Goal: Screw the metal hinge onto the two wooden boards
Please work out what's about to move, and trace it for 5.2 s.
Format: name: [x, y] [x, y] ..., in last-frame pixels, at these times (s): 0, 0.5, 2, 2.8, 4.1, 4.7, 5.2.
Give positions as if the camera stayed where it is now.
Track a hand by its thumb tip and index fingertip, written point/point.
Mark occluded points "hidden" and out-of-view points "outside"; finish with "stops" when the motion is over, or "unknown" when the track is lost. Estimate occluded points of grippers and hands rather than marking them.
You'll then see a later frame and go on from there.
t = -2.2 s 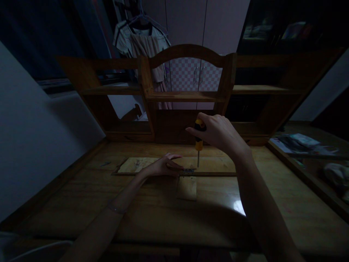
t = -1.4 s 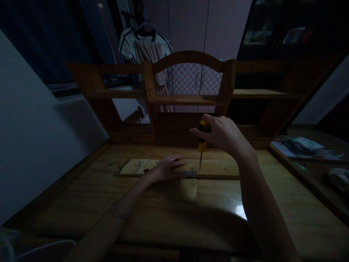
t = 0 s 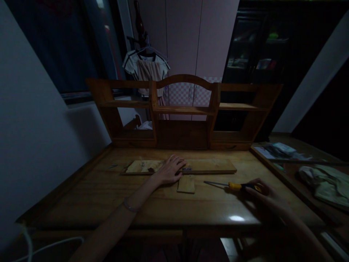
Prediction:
right hand: [249, 190]/[249, 187] [244, 187]/[243, 181] [195, 198]/[196, 177] [195, 194]/[195, 174] stops

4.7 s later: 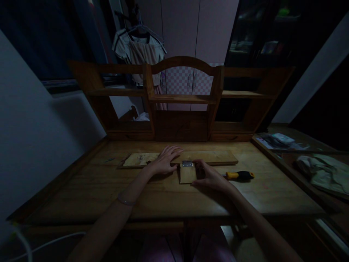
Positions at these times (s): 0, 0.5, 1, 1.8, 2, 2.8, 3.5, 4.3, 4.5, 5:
yellow and black screwdriver: [233, 176] [233, 176] [233, 176] [233, 176] [233, 176] [233, 176] [233, 176] [233, 176] [231, 175] [237, 160]
left hand: [178, 165]/[185, 150] [127, 145]/[126, 145] unknown
right hand: [194, 185]/[194, 164] [195, 185]/[195, 166] [195, 186]/[195, 166] [194, 186]/[195, 165] [194, 186]/[195, 166] [194, 186]/[195, 166] [194, 186]/[195, 165] [203, 176]/[202, 157] [236, 171]/[234, 159] [256, 162]/[250, 153]

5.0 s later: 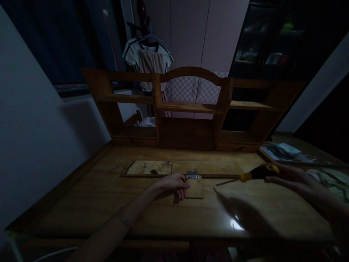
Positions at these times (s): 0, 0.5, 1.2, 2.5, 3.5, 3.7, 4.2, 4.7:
yellow and black screwdriver: [248, 176] [205, 136] [202, 145] [197, 148] stops
small screw: [188, 177] hidden hidden hidden hidden hidden hidden [197, 171]
right hand: [268, 180]/[261, 168] [208, 131]/[210, 120] [200, 140]/[203, 134] [193, 143]/[196, 135] [192, 143]/[196, 137] [192, 143]/[196, 136] stops

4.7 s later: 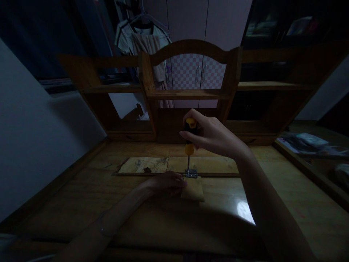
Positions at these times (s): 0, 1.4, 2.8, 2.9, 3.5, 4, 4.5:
left hand: [188, 185]/[180, 189] [186, 193]/[193, 183] [187, 193]/[194, 178] stops
right hand: [185, 134]/[186, 126] [184, 135]/[184, 126] [185, 131]/[180, 126] [182, 130]/[180, 123] [185, 136]/[179, 124] [190, 134]/[188, 128] [185, 138]/[182, 134]

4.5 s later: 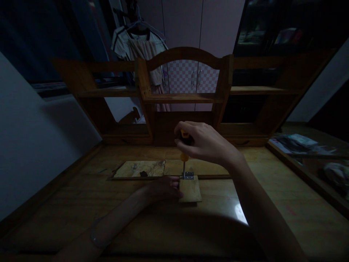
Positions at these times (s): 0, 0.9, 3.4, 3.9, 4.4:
left hand: [183, 197]/[190, 182] [184, 196]/[190, 183] [187, 182]/[188, 188] [184, 181]/[187, 185] unknown
right hand: [180, 141]/[178, 137] [179, 137]/[186, 134] [175, 138]/[184, 132] [182, 140]/[182, 131] [175, 140]/[180, 135]

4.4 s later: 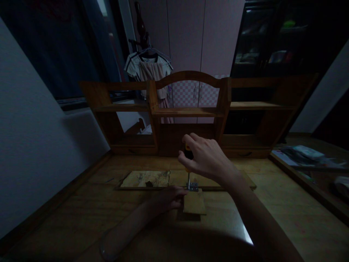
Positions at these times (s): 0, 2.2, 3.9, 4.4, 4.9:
right hand: [182, 152]/[186, 147] [181, 149]/[189, 147] [187, 149]/[194, 148] [183, 148]/[192, 151] [178, 149]/[195, 155]

